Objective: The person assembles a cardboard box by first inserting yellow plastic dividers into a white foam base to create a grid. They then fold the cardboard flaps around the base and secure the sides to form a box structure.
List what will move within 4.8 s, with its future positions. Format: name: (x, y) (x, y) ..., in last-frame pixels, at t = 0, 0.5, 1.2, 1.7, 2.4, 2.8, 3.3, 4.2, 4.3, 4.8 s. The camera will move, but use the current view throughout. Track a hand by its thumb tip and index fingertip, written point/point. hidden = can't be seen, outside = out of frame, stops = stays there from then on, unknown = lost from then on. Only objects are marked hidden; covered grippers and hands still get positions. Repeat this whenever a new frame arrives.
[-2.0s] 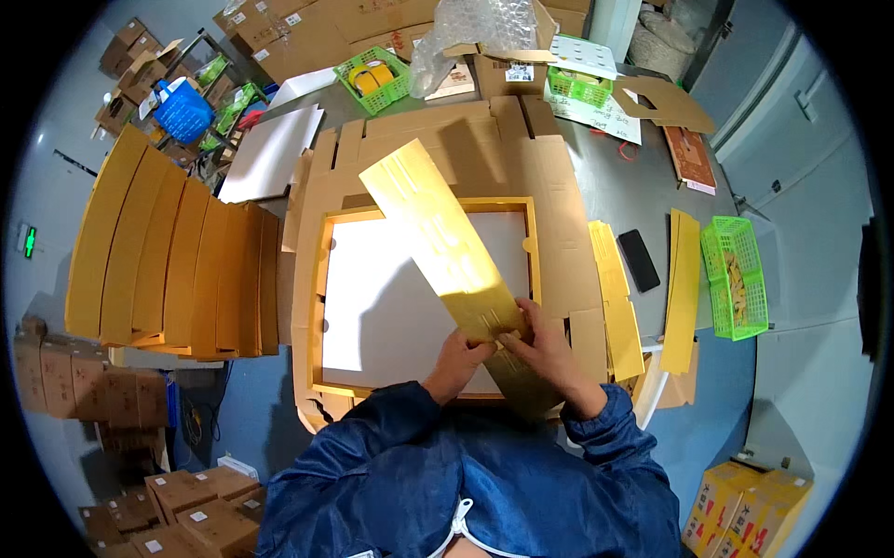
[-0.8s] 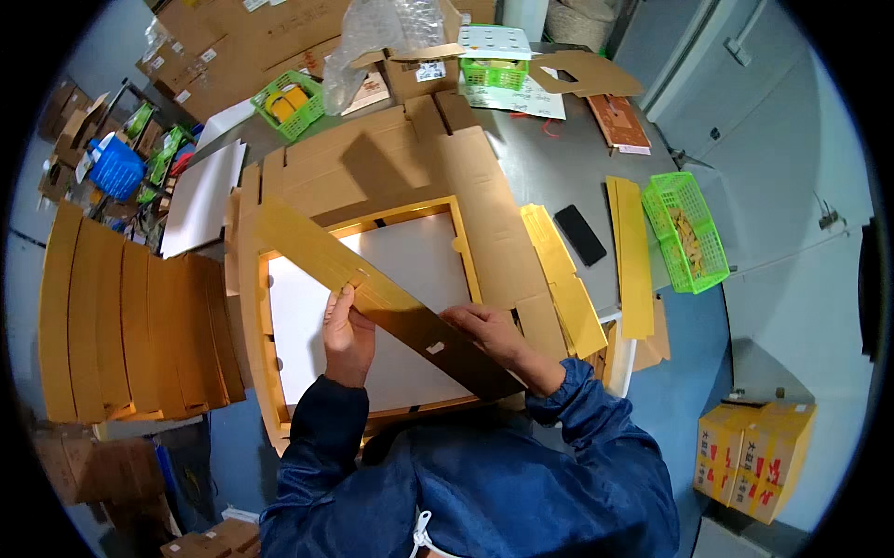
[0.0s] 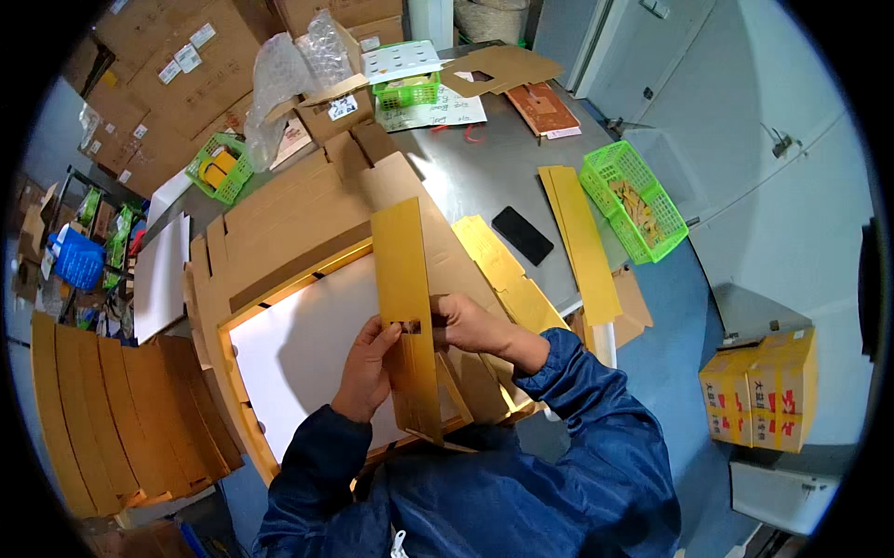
long yellow divider strip with two slots: (413, 365) (386, 349) (379, 363) (393, 349) (383, 393) (363, 443) (332, 470) (302, 466) (296, 471) (294, 474)
left hand: (393, 326)/(400, 315) (352, 313)/(359, 302) (333, 336)/(343, 326) (329, 355)/(338, 342) (364, 409)/(371, 391) (349, 446)/(350, 424) (322, 476)/(317, 444) (209, 442)/(227, 431) (204, 445)/(220, 434) (197, 444)/(211, 435)
right hand: (421, 336)/(407, 323) (586, 220)/(593, 221) (449, 280)/(447, 274) (596, 206)/(607, 187) (375, 429)/(363, 364) (370, 445)/(359, 425) (345, 484)/(330, 448) (379, 497)/(370, 447) (376, 502)/(369, 454) (363, 497)/(363, 476)

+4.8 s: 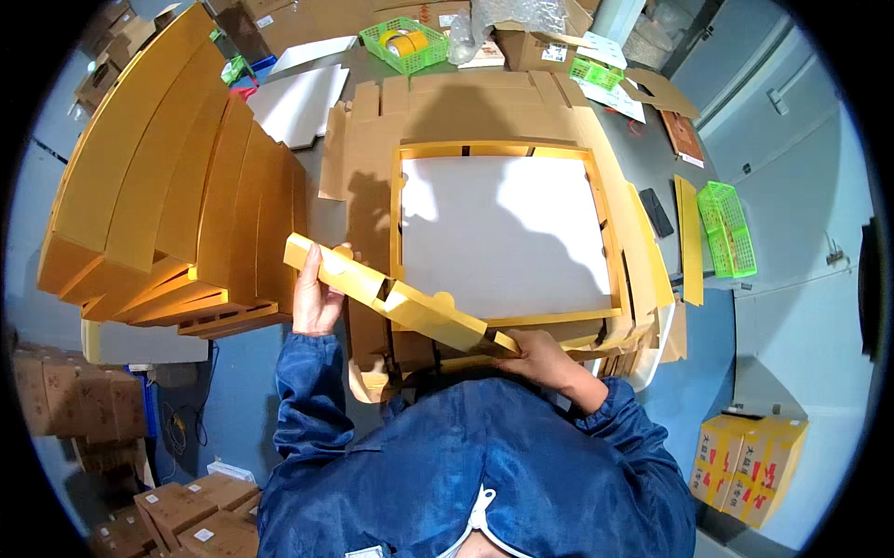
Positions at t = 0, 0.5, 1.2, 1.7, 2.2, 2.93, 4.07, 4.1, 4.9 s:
long yellow divider strip with two slots: (433, 315) (437, 288) (412, 281) (405, 287) (504, 260) (528, 258) (497, 254) stops
left hand: (310, 246)/(331, 245) (435, 298)/(441, 281) (480, 325)/(489, 309) (485, 340)/(494, 323) (400, 277)/(395, 234) (436, 262)/(430, 246) (399, 271)/(390, 260) stops
right hand: (499, 363)/(500, 344) (495, 345)/(498, 324) (496, 332)/(512, 324) (524, 326)/(525, 315) (599, 270)/(602, 263) (449, 256)/(449, 247) (426, 246)/(427, 244) (425, 246)/(426, 244) (413, 248)/(410, 239)

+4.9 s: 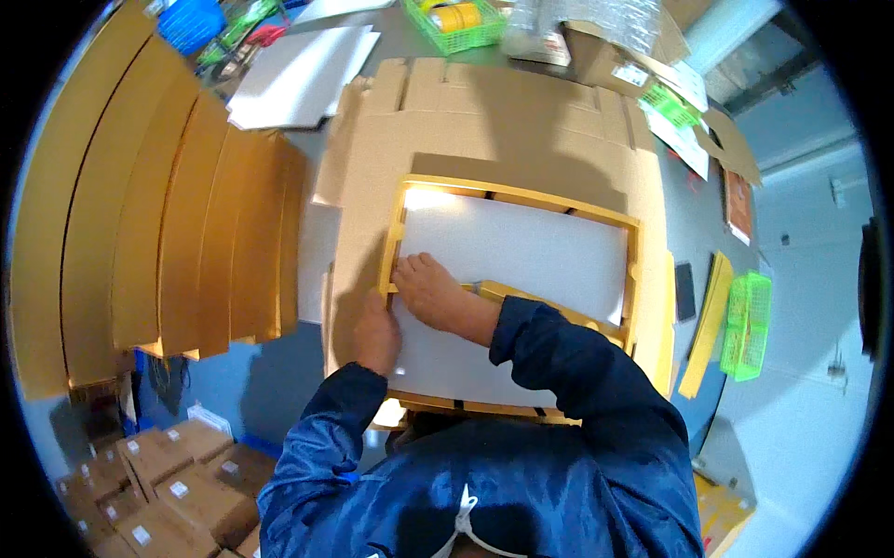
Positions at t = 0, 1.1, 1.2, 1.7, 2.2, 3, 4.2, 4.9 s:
yellow cardboard tray with white base: (506, 296) (504, 294) (503, 293) (500, 250) (494, 264) (491, 290) (502, 315) (502, 315)
long yellow divider strip with two slots: (510, 296) (493, 300) (494, 300) (478, 252) (498, 293) stops
short yellow divider strip: (666, 314) (666, 314) (666, 314) (666, 314) (654, 319) (662, 270) (519, 380) (479, 371)
left hand: (389, 313)/(379, 296) (592, 316)/(593, 311) (594, 314)/(594, 311) (589, 244)/(592, 226) (385, 384)/(404, 363) (535, 431)/(534, 421) (503, 386)/(517, 351) (420, 350)/(429, 320)
right hand: (409, 297)/(407, 285) (607, 359)/(617, 349) (607, 357)/(617, 346) (603, 270)/(613, 261) (640, 362)/(662, 351) (660, 363)/(699, 335) (521, 427)/(543, 360) (542, 426)/(559, 381)

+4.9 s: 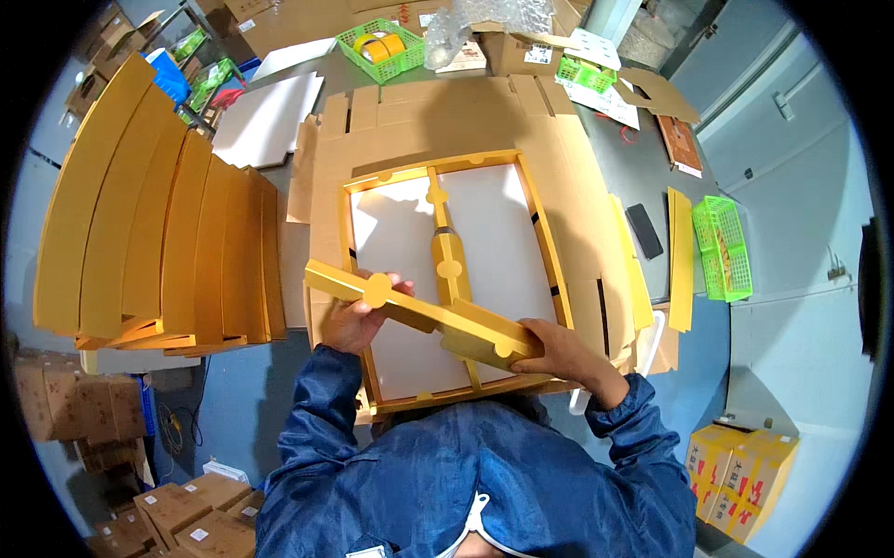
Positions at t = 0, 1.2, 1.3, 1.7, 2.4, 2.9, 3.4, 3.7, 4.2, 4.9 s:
yellow cardboard tray with white base: (454, 276) (454, 276) (454, 276) (454, 276) (441, 273) (422, 276) stops
long yellow divider strip with two slots: (450, 269) (450, 269) (450, 269) (450, 269) (450, 269) (450, 269) (428, 250) (421, 247) (421, 242) (413, 246)
short yellow divider strip: (436, 318) (465, 331) (461, 317) (493, 261) (437, 233) (420, 238) (420, 234) (416, 230) stops
left hand: (374, 301)/(378, 276) (385, 362)/(378, 357) (394, 352)/(386, 358) (405, 296)/(399, 282) (351, 270)/(334, 255) (405, 242)/(402, 239) (434, 258)/(417, 252) (424, 251)/(416, 247) (424, 247)/(415, 243) (495, 229)/(487, 208)
right hand: (515, 366)/(520, 319) (553, 321)/(557, 304) (541, 314)/(535, 280) (426, 288)/(430, 280) (378, 251)/(375, 234) (438, 252)/(443, 233) (435, 238)/(444, 234) (433, 231)/(444, 228) (435, 230)/(447, 227) (514, 237)/(532, 211)

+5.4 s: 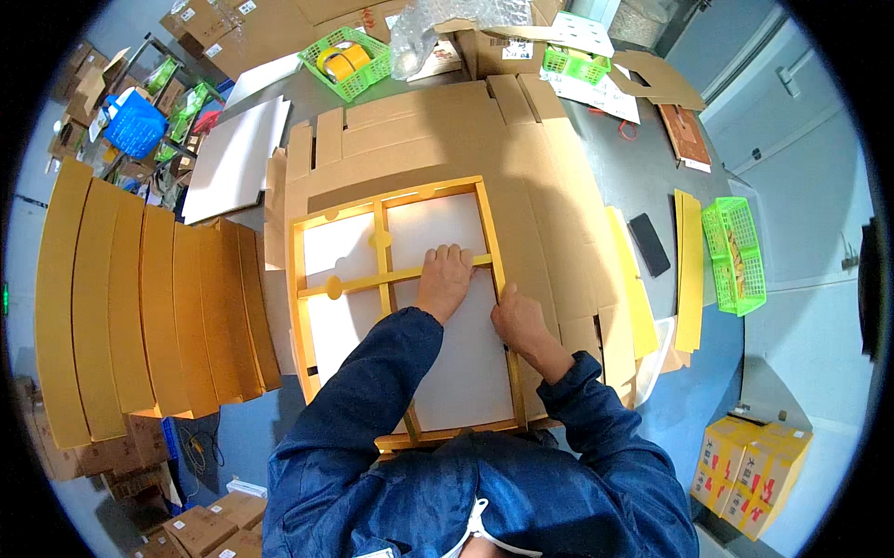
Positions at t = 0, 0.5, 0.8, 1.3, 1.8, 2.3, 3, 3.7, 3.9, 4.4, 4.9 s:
yellow cardboard tray with white base: (402, 310) (408, 306) (471, 256) (469, 293) (468, 296) (375, 274) (399, 295) (398, 303) stops
long yellow divider strip with two slots: (387, 300) (387, 300) (387, 300) (387, 300) (470, 297) (384, 303) stops
short yellow divider strip: (395, 276) (397, 271) (433, 234) (435, 311) (436, 315) (360, 312) (390, 349) stops
short yellow divider strip: (633, 282) (633, 282) (633, 282) (633, 282) (633, 282) (634, 270) (633, 264) (483, 379) (457, 392) (389, 408) (377, 409)
left hand: (469, 267)/(462, 261) (475, 251)/(472, 243) (382, 279)/(377, 273) (425, 368)/(415, 342) (421, 333)/(419, 326) (348, 322)/(342, 306) (373, 366)/(366, 363) (443, 373)/(454, 357) (427, 385)/(440, 373) (326, 377)/(349, 369) (295, 379)/(314, 372)
right hand: (502, 304)/(509, 299) (506, 281)/(509, 276) (521, 185)/(519, 173) (438, 333)/(455, 330) (446, 338)/(454, 330) (637, 313)/(643, 304) (636, 319)/(658, 300) (477, 411)/(496, 349) (461, 414)/(472, 378) (449, 464)/(459, 389) (465, 439)/(472, 412)

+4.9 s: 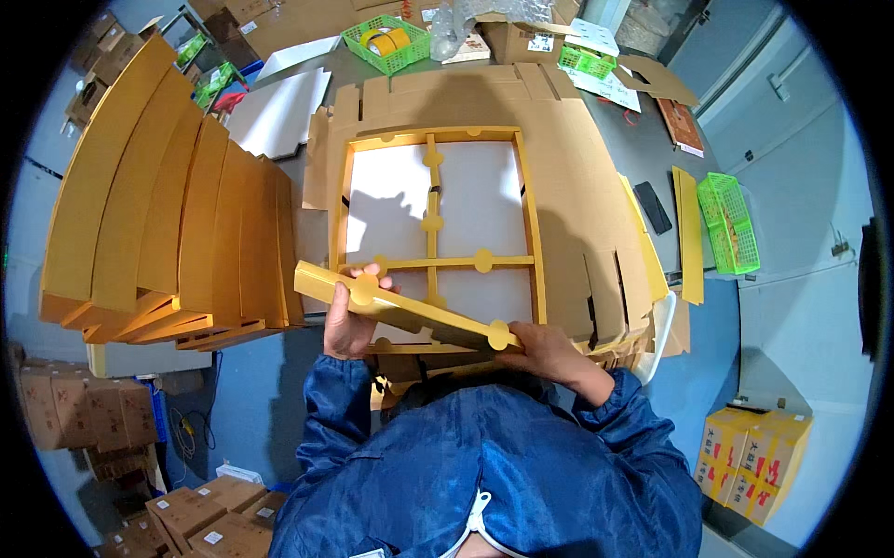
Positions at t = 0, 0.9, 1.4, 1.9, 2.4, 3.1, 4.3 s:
long yellow divider strip with two slots: (432, 223) (432, 223) (432, 223) (432, 223) (432, 223) (433, 194) (429, 217)
short yellow divider strip: (419, 315) (536, 282) (465, 190) (386, 203) (435, 198) (437, 192) (430, 193)
left hand: (335, 282)/(356, 276) (452, 328)/(438, 325) (355, 223)/(337, 207) (352, 234)/(346, 240) (420, 206)/(424, 196) (438, 202)/(433, 207) (439, 210)/(426, 211)
right hand: (502, 358)/(507, 332) (476, 326)/(453, 286) (421, 201)/(423, 197) (384, 207)/(386, 204) (450, 208)/(462, 197) (458, 197)/(473, 202) (453, 196)/(462, 195)

